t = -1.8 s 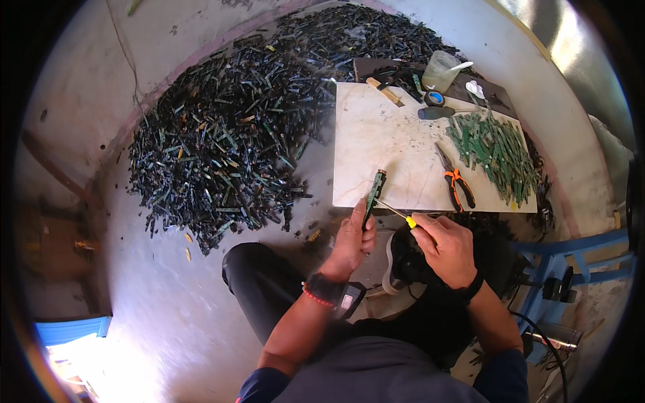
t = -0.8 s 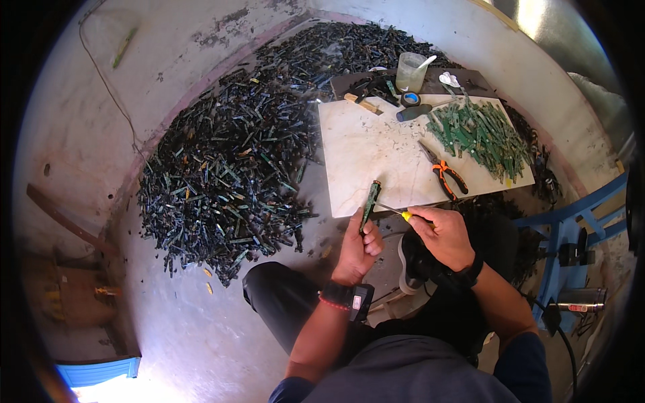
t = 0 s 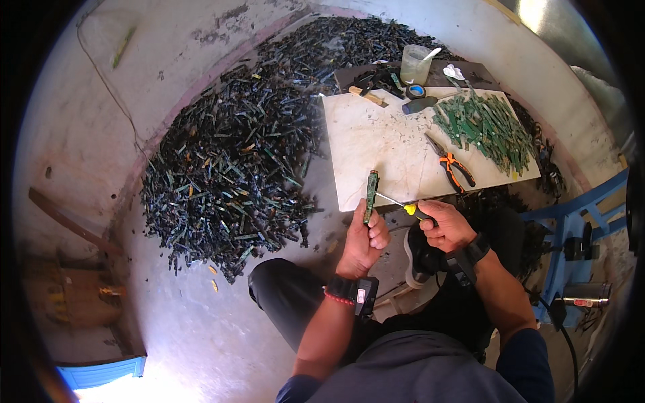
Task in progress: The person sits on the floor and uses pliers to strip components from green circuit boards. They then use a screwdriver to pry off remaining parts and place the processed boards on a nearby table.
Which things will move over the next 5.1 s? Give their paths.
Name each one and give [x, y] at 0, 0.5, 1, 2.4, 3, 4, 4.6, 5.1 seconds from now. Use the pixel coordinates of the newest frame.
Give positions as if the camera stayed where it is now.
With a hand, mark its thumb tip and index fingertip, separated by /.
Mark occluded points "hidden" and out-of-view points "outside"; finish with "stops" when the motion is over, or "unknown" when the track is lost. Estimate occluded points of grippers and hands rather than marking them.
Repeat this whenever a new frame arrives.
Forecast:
right hand: [422, 204]/[419, 209] [418, 211]/[417, 202] [415, 207]/[414, 198] [414, 213]/[406, 207] [417, 211]/[406, 209] [411, 202]/[403, 204] [409, 206]/[404, 203] [407, 207]/[406, 195]

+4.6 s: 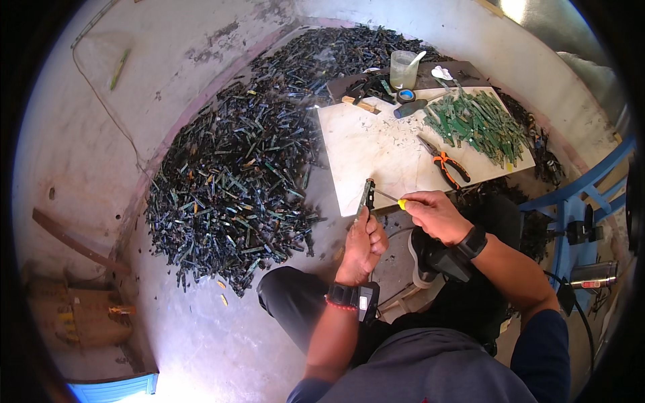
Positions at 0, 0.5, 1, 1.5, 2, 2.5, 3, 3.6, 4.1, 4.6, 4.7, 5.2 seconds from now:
left hand: [363, 206]/[365, 231] [373, 205]/[374, 231] [367, 208]/[370, 234] [376, 206]/[379, 232] [369, 206]/[371, 233] [374, 208]/[375, 234] [372, 207]/[377, 232] [370, 208]/[371, 234] [371, 208]/[373, 234] [371, 204]/[372, 232] [371, 204]/[373, 231] [377, 204]/[380, 232]
right hand: [408, 206]/[403, 203] [406, 207]/[404, 196] [407, 209]/[401, 211] [408, 210]/[406, 201] [409, 209]/[403, 202] [408, 218]/[400, 213] [409, 222]/[404, 204] [417, 216]/[406, 213] [414, 216]/[405, 214] [409, 213]/[401, 206] stops

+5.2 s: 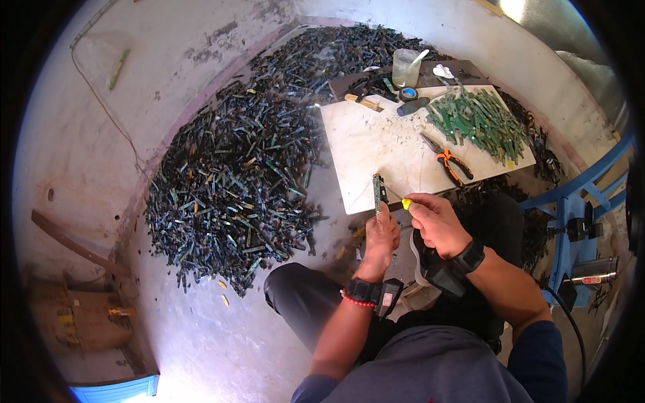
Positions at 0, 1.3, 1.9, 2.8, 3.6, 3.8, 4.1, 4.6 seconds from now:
yellow and black screwdriver: [406, 204] [410, 152] stops
green circuit board strip with black plastic casing: [380, 196] [379, 200] [381, 209] [422, 253] [430, 241] [430, 240] [429, 241] [422, 252]
left hand: [381, 202]/[384, 230] [371, 210]/[373, 235] [381, 215]/[383, 240] [413, 251]/[421, 271] [433, 254]/[439, 274] [435, 255]/[440, 273] [441, 253]/[441, 277] [441, 259]/[439, 279]
right hand: [412, 206]/[405, 203] [417, 162]/[416, 146] [391, 204]/[385, 183] [420, 239]/[415, 228] [426, 236]/[426, 232] [426, 235]/[424, 232] [425, 240]/[420, 236] [423, 249]/[416, 242]

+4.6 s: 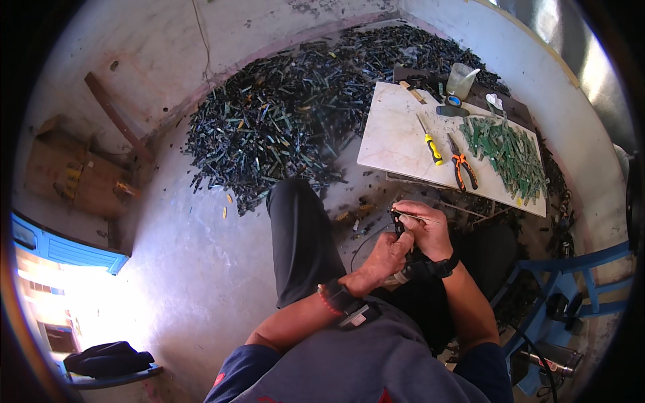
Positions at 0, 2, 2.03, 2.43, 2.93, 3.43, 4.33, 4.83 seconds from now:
green circuit board strip with black plastic casing: [401, 219] [412, 212] [411, 211] [402, 228] [400, 230] [396, 235] [401, 222] [411, 209]
left hand: [414, 232]/[404, 252] [417, 234]/[409, 250] [416, 235]/[409, 251] [400, 234]/[395, 250] [399, 233]/[388, 253] [403, 234]/[395, 249] [403, 239]/[394, 253] [408, 234]/[401, 253]

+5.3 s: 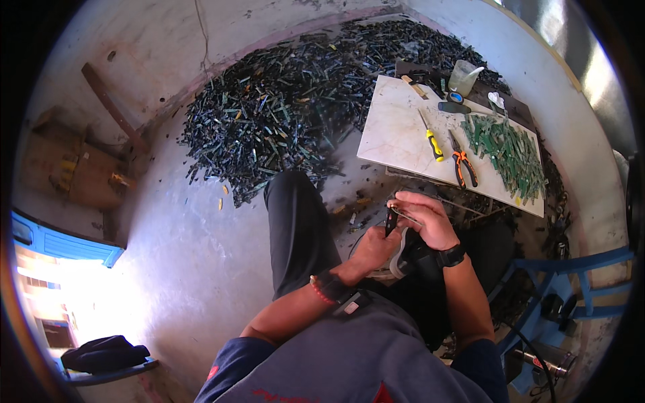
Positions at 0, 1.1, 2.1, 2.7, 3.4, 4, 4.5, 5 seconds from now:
green circuit board strip with black plastic casing: [396, 217] [391, 232] [416, 202] [394, 217] [390, 231] [414, 201] [397, 220] [393, 233]
left hand: [400, 231]/[397, 238] [396, 237]/[389, 249] [413, 227]/[405, 242] [396, 236]/[391, 244] [395, 236]/[389, 246] [410, 230]/[403, 246] [400, 238]/[392, 248] [396, 238]/[389, 247]
right hand: [410, 206]/[397, 199] [398, 225]/[392, 203] [413, 201]/[406, 200] [406, 212]/[392, 207] [396, 227]/[392, 201] [409, 203]/[402, 202] [405, 212]/[393, 210] [395, 228]/[391, 201]

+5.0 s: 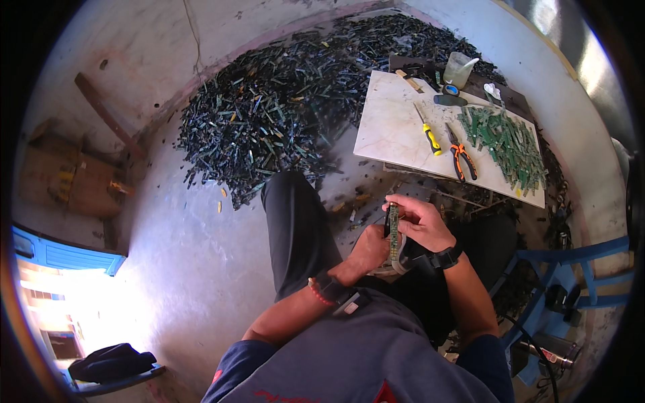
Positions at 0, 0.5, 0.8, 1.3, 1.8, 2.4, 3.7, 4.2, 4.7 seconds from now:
green circuit board strip with black plastic casing: [393, 230] [405, 209] [397, 212] [392, 229] [402, 199] [392, 217] [402, 203] [393, 220] [388, 223]
right hand: [396, 225]/[390, 198] [402, 208]/[399, 200] [408, 203]/[393, 207] [401, 211]/[390, 203] [398, 205]/[393, 202] [403, 205]/[388, 207] [403, 204]/[391, 199] [401, 208]/[388, 206] [395, 223]/[388, 205]

